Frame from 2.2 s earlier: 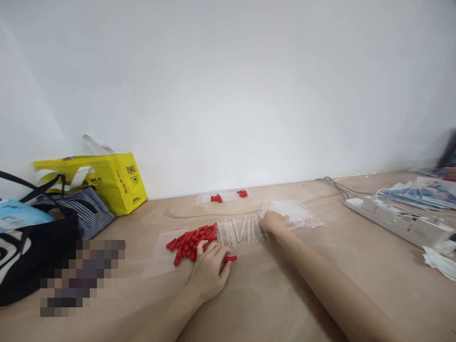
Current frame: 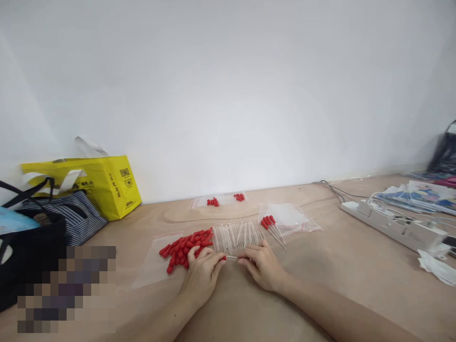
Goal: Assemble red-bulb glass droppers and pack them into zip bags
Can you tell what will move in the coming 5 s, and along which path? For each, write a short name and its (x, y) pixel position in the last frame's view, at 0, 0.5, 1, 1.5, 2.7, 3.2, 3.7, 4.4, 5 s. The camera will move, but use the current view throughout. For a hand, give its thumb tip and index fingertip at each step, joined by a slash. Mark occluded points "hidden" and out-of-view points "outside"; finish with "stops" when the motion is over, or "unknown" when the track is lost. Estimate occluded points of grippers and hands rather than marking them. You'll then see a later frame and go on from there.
red rubber bulb: (222, 258) (225, 267) (226, 267) (222, 267) (225, 268) (224, 268) (233, 244) (271, 219) hidden
glass dropper tube: (234, 257) (235, 264) (236, 266) (235, 264) (236, 266) (236, 266) (247, 249) (277, 228) hidden
left hand: (222, 260)/(227, 261) (226, 266)/(229, 271) (227, 268)/(231, 273) (229, 270)/(227, 263) (224, 269)/(225, 275) (226, 269)/(226, 273) (222, 267)/(224, 253) (218, 263)/(221, 260) (208, 254)/(202, 256)
right hand: (242, 259)/(238, 264) (243, 263)/(240, 267) (242, 265)/(238, 270) (241, 261)/(238, 267) (242, 262)/(240, 268) (242, 264)/(239, 270) (252, 250)/(249, 251) (273, 224)/(274, 224) (265, 230)/(266, 232)

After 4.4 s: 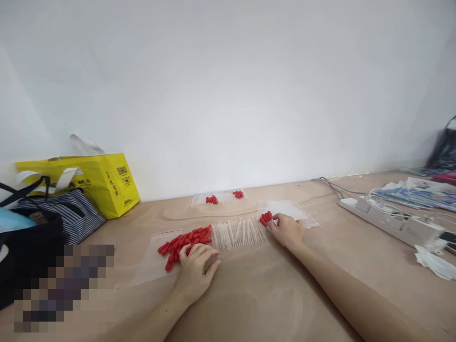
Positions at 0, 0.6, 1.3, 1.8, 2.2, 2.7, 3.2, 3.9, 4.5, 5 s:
red rubber bulb: hidden (199, 256) (221, 264) (222, 258) (221, 259) (224, 265) (223, 267) (222, 262) (263, 217) (263, 217)
glass dropper tube: hidden (262, 233) (245, 244) (235, 255) (233, 258) (234, 262) (234, 266) (234, 261) (271, 227) (270, 227)
left hand: (216, 260)/(219, 257) (206, 252)/(200, 254) (218, 268)/(223, 260) (222, 259)/(225, 262) (224, 259)/(227, 261) (227, 264)/(228, 269) (227, 266)/(229, 271) (223, 263)/(226, 259) (216, 261)/(220, 244) (214, 259)/(217, 247)
right hand: (271, 221)/(272, 221) (263, 227)/(264, 229) (253, 246)/(248, 248) (245, 259)/(235, 259) (242, 261)/(234, 262) (246, 263)/(238, 267) (239, 264)/(233, 269) (245, 259)/(237, 259) (270, 226)/(272, 224) (267, 226)/(270, 224)

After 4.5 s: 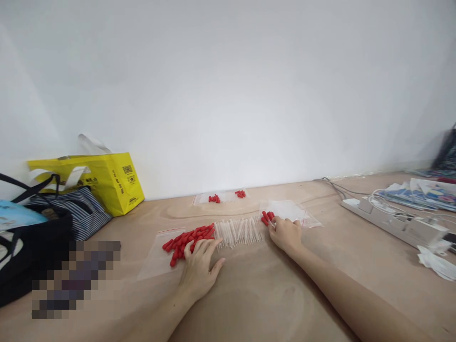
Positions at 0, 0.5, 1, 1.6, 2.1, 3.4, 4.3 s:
red rubber bulb: hidden hidden (198, 249) (202, 246) (228, 264) (227, 265) (226, 261)
glass dropper tube: hidden hidden (258, 229) (254, 220) (246, 247) (239, 261) (238, 258)
left hand: (219, 258)/(223, 242) (217, 256)/(220, 244) (202, 245)/(200, 245) (204, 249)/(200, 250) (227, 264)/(231, 264) (230, 263)/(231, 268) (230, 264)/(232, 263)
right hand: (272, 225)/(273, 223) (269, 225)/(271, 223) (262, 226)/(263, 226) (260, 226)/(260, 229) (255, 250)/(247, 250) (252, 262)/(243, 266) (245, 259)/(240, 263)

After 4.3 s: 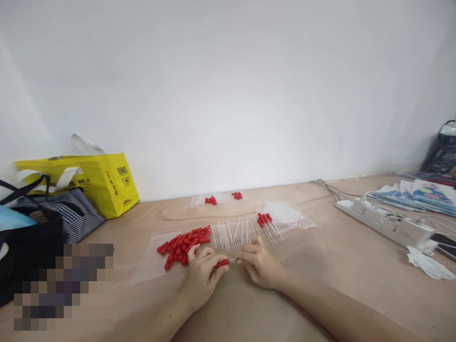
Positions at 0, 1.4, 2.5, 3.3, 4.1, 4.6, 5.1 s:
red rubber bulb: (222, 263) (265, 214) hidden hidden hidden hidden hidden
glass dropper tube: (234, 260) (273, 222) hidden hidden hidden hidden hidden
red rubber bulb: hidden hidden (203, 242) (221, 266) (221, 257) (221, 258) (224, 265)
glass dropper tube: hidden hidden (255, 229) (240, 258) (236, 253) (233, 258) (235, 262)
left hand: (226, 266)/(228, 266) (210, 255)/(212, 246) (200, 243)/(203, 243) (222, 269)/(226, 265) (219, 259)/(226, 258) (222, 258)/(226, 260) (227, 266)/(229, 271)
right hand: (241, 261)/(237, 265) (272, 223)/(272, 221) (259, 225)/(259, 225) (252, 256)/(253, 256) (245, 253)/(242, 256) (240, 260)/(236, 263) (242, 262)/(236, 266)

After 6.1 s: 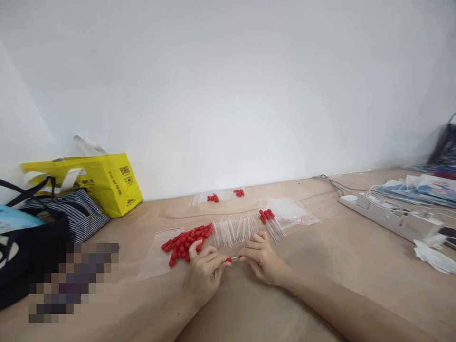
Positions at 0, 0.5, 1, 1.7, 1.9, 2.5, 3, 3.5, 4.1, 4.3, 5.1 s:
red rubber bulb: (227, 260) (257, 211) (263, 214) hidden hidden hidden hidden hidden hidden hidden hidden
glass dropper tube: (237, 257) (267, 221) (271, 223) hidden hidden hidden hidden hidden hidden hidden hidden
red rubber bulb: hidden hidden hidden (199, 239) (208, 245) (225, 258) (224, 253) (224, 254) (228, 263) (228, 263) (228, 258)
glass dropper tube: hidden hidden hidden (254, 229) (254, 228) (244, 240) (237, 251) (236, 253) (238, 261) (238, 262) (239, 258)
left hand: (228, 259)/(230, 265) (221, 255)/(222, 238) (203, 247)/(202, 243) (199, 242)/(199, 243) (205, 244)/(207, 246) (223, 257)/(228, 259) (223, 254)/(228, 255) (225, 255)/(229, 257) (231, 263)/(233, 268) (231, 263)/(233, 268) (227, 257)/(230, 261)
right hand: (242, 257)/(239, 261) (266, 224)/(264, 225) (272, 221)/(275, 223) (258, 225)/(258, 225) (258, 225)/(258, 226) (255, 244)/(245, 242) (248, 255)/(235, 251) (245, 256)/(237, 257) (248, 260)/(240, 266) (246, 261)/(238, 268) (245, 259)/(240, 260)

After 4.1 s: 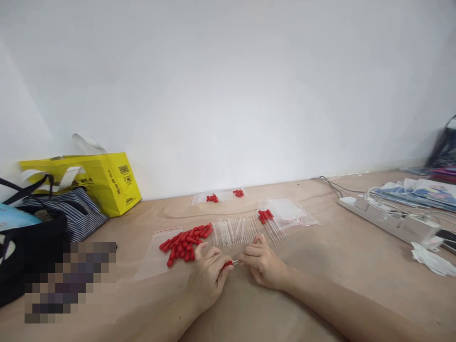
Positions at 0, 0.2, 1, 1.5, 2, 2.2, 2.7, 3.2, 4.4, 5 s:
red rubber bulb: (227, 264) (226, 264) (226, 259) (267, 212) (257, 214) (258, 215) hidden hidden hidden hidden
glass dropper tube: (237, 262) (237, 263) (238, 259) (276, 220) (266, 226) (267, 226) hidden hidden hidden hidden
red rubber bulb: hidden hidden hidden hidden hidden hidden (193, 250) (197, 247) (222, 254) (221, 254)
glass dropper tube: hidden hidden hidden hidden hidden hidden (254, 228) (253, 228) (235, 254) (235, 251)
left hand: (230, 264)/(232, 269) (230, 264)/(232, 269) (226, 258)/(229, 262) (210, 252)/(211, 240) (209, 253)/(210, 246) (207, 252)/(208, 245) (201, 249)/(195, 249) (201, 246)/(199, 250) (218, 259)/(218, 259) (221, 258)/(223, 249)
right hand: (247, 261)/(239, 267) (245, 263)/(237, 269) (244, 260)/(239, 261) (274, 220)/(273, 223) (268, 223)/(270, 223) (269, 222)/(271, 222) (258, 225)/(259, 229) (257, 222)/(258, 225) (243, 256)/(238, 259) (243, 256)/(236, 257)

